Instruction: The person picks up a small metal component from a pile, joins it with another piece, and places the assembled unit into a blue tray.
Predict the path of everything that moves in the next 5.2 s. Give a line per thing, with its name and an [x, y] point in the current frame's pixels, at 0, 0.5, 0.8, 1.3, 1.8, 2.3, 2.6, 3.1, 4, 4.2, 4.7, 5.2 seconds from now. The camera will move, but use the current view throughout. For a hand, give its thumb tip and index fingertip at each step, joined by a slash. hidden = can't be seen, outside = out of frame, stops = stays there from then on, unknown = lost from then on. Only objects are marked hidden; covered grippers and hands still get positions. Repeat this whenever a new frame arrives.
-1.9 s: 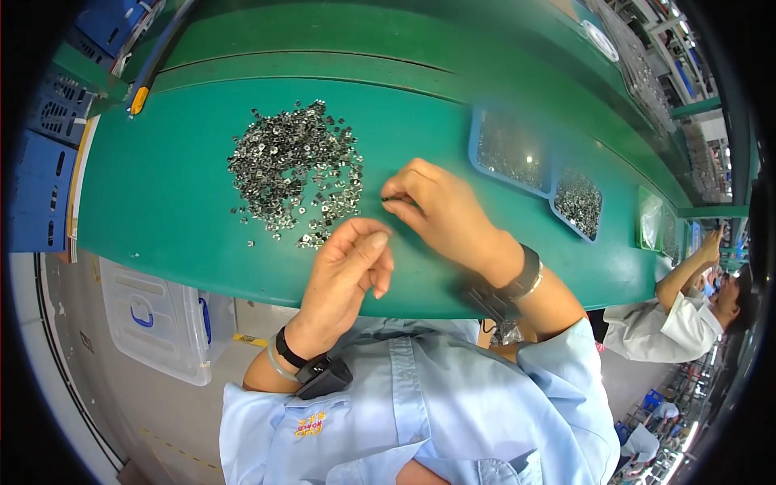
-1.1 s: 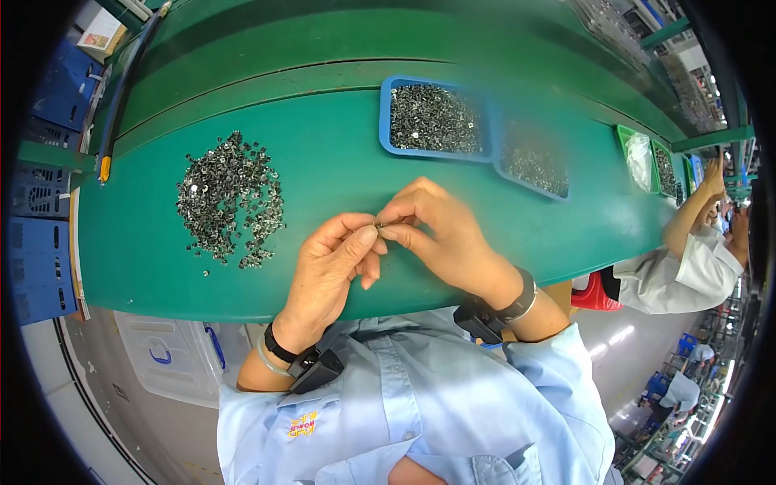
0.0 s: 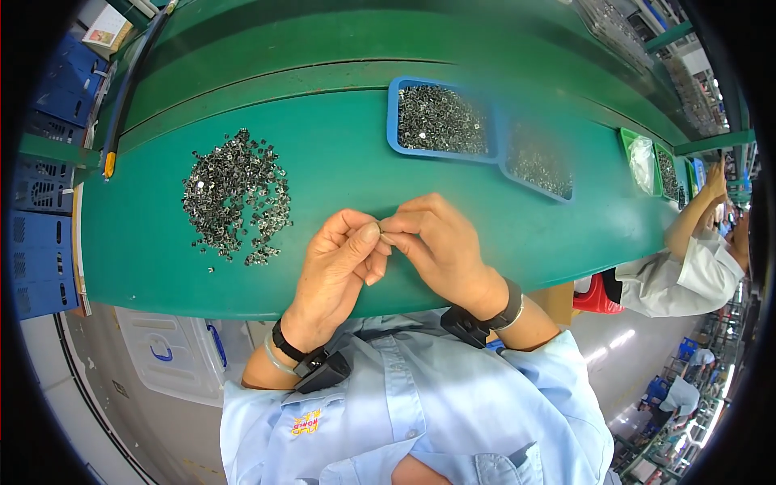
small dark metal ring: [380, 228] [382, 228] [383, 242] [389, 247] [393, 245] [397, 243] hidden hidden hidden hidden hidden hidden
small dark metal ring: hidden hidden hidden hidden hidden hidden hidden [288, 172] [367, 222] [375, 222] [383, 231] [382, 230]
left hand: [368, 225]/[377, 230] [365, 223]/[375, 232] [359, 233]/[378, 238] [374, 238]/[380, 246] [376, 230]/[381, 246] [366, 235]/[379, 246] [358, 262]/[371, 270] [318, 261]/[331, 265] [352, 221]/[370, 224] [360, 220]/[373, 222] [367, 224]/[376, 232] [358, 222]/[374, 232]
right hand: [388, 239]/[390, 226] [392, 237]/[393, 226] [391, 249]/[393, 237] [393, 254]/[395, 245] [395, 249]/[398, 239] [399, 247]/[404, 236] [451, 127]/[451, 116] [300, 169]/[297, 161] [379, 229]/[376, 216] [386, 231]/[384, 217] [389, 240]/[390, 225] [387, 237]/[390, 224]

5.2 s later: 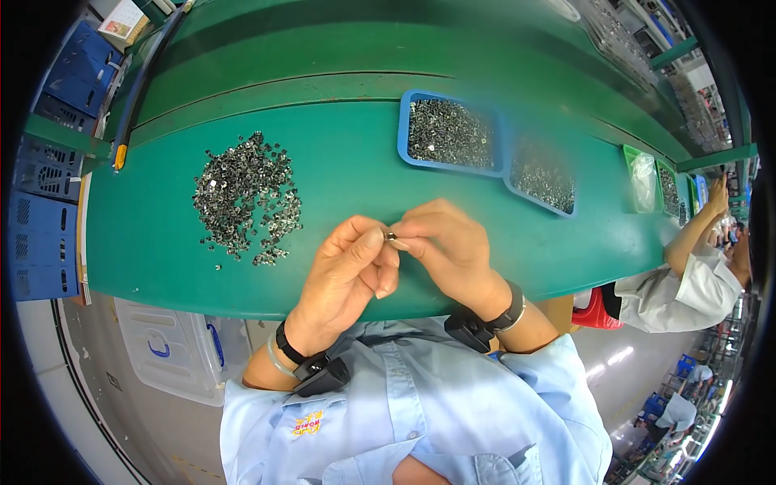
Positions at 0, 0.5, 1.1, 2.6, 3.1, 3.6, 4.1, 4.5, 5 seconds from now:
small dark metal ring: hidden hidden hidden [312, 233] [372, 243] [388, 243] [391, 240] [394, 252] [395, 248]
left hand: [368, 227]/[382, 238] [372, 241]/[386, 245] [375, 228]/[386, 246] [291, 251]/[306, 251] [358, 238]/[374, 243] [377, 236]/[387, 242] [378, 232]/[386, 241] [373, 239]/[397, 246] [382, 239]/[388, 247]
right hand: [395, 243]/[398, 231] [398, 255]/[397, 243] [398, 246]/[401, 237] [325, 242]/[320, 229] [383, 253]/[382, 238] [396, 254]/[398, 244] [403, 250]/[402, 237] [400, 260]/[403, 248] [398, 258]/[402, 249]

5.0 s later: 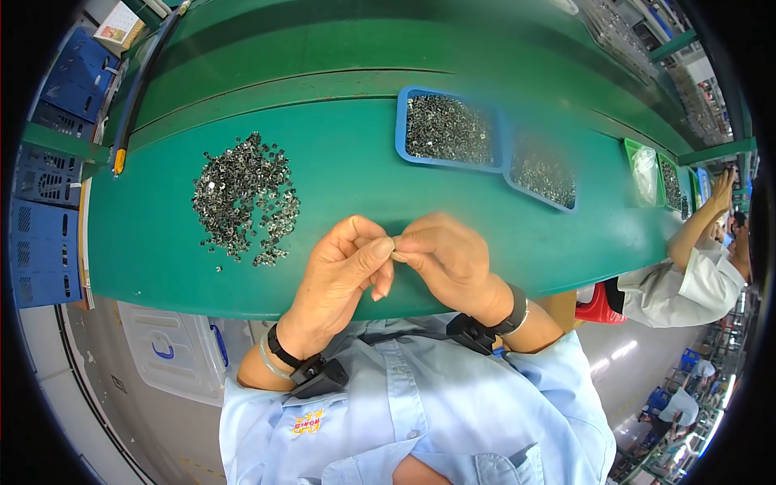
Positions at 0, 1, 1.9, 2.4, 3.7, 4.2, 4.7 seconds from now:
small dark metal ring: hidden hidden hidden [356, 189] [391, 234] [394, 242] [398, 240]
left hand: [381, 239]/[387, 246] [380, 237]/[392, 239] [329, 252]/[343, 252] [325, 243]/[337, 242] [376, 229]/[393, 234] [385, 235]/[393, 237] [375, 231]/[391, 239]
right hand: [397, 257]/[401, 248] [398, 251]/[403, 238] [305, 144]/[288, 142] [371, 183]/[364, 176] [403, 244]/[406, 230] [400, 252]/[406, 243] [401, 249]/[407, 239]

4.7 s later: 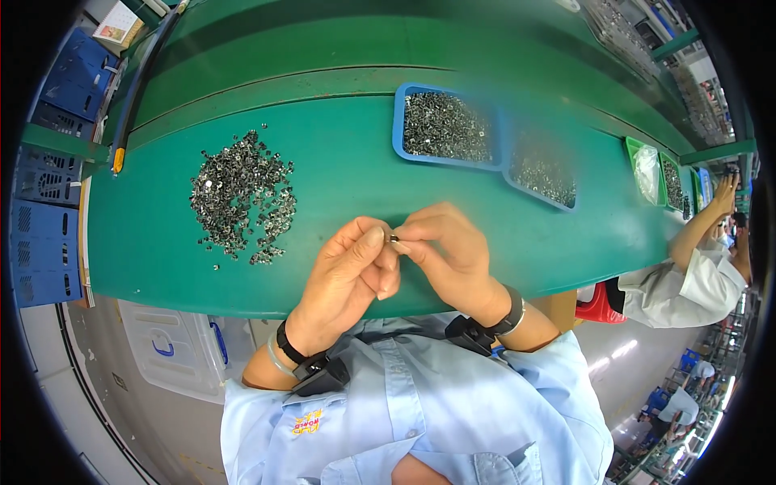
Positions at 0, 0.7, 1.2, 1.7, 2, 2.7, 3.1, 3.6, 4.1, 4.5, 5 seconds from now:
small dark metal ring: hidden hidden hidden hidden hidden hidden [296, 164] [344, 220] [379, 232] [379, 232] [380, 240]
left hand: [370, 230]/[387, 238] [381, 238]/[390, 246] [382, 227]/[389, 247] [385, 235]/[391, 250] [381, 234]/[386, 245] [359, 231]/[372, 230] [326, 243]/[337, 238] [326, 219]/[351, 221] [364, 226]/[382, 235] stops
right hand: [397, 248]/[403, 237] [401, 255]/[406, 246] [400, 250]/[406, 242] [398, 253]/[403, 245] [395, 249]/[399, 242] [446, 142]/[443, 130] [310, 160]/[299, 153] [350, 230]/[353, 210] [389, 246]/[390, 230] [389, 242]/[393, 230] [391, 251]/[391, 238]

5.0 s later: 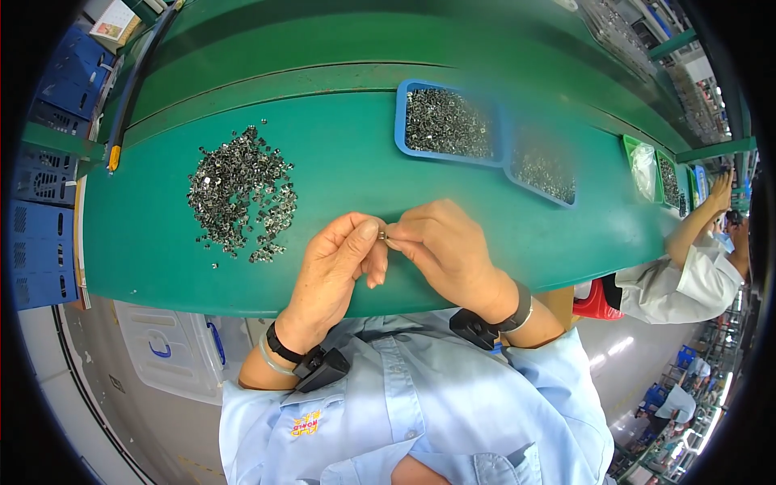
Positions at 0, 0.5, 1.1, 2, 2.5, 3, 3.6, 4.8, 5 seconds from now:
small dark metal ring: [384, 235] [391, 238] [389, 236] [399, 235] [394, 249] [400, 244] [404, 238] hidden hidden
left hand: [370, 224]/[386, 234] [373, 230]/[390, 235] [377, 231]/[387, 236] [377, 227]/[391, 234] [375, 236]/[393, 241] [378, 230]/[391, 241] [390, 232]/[395, 237] [300, 231]/[314, 230] [329, 224]/[347, 224]
right hand: [396, 246]/[397, 233] [396, 247]/[402, 234] [395, 247]/[401, 235] [403, 244]/[409, 233] [402, 254]/[406, 245] [403, 252]/[407, 242] [404, 244]/[410, 236] [307, 152]/[293, 124] [362, 213]/[331, 158]

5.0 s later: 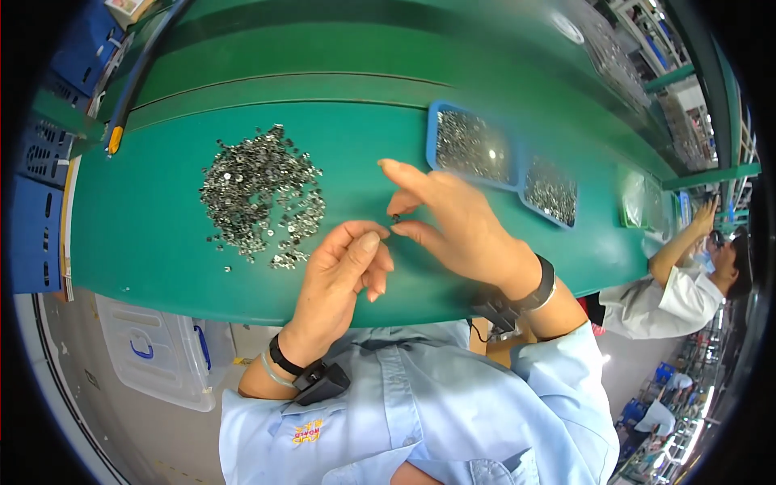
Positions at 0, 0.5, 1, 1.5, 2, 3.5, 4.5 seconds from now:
small dark metal ring: [395, 217] [421, 243] [426, 245] [432, 254] [431, 242] [442, 255] hidden
left hand: [370, 236]/[383, 236] [410, 240]/[419, 241] [413, 241]/[424, 243] [420, 249]/[427, 250] [421, 238]/[425, 246] [422, 238]/[432, 254] [360, 259]/[374, 265]
right hand: [402, 227]/[384, 171] [427, 253]/[424, 224] [432, 251]/[438, 238] [433, 261]/[439, 248] [438, 248]/[442, 240] [440, 262]/[445, 252] [336, 209]/[332, 200]

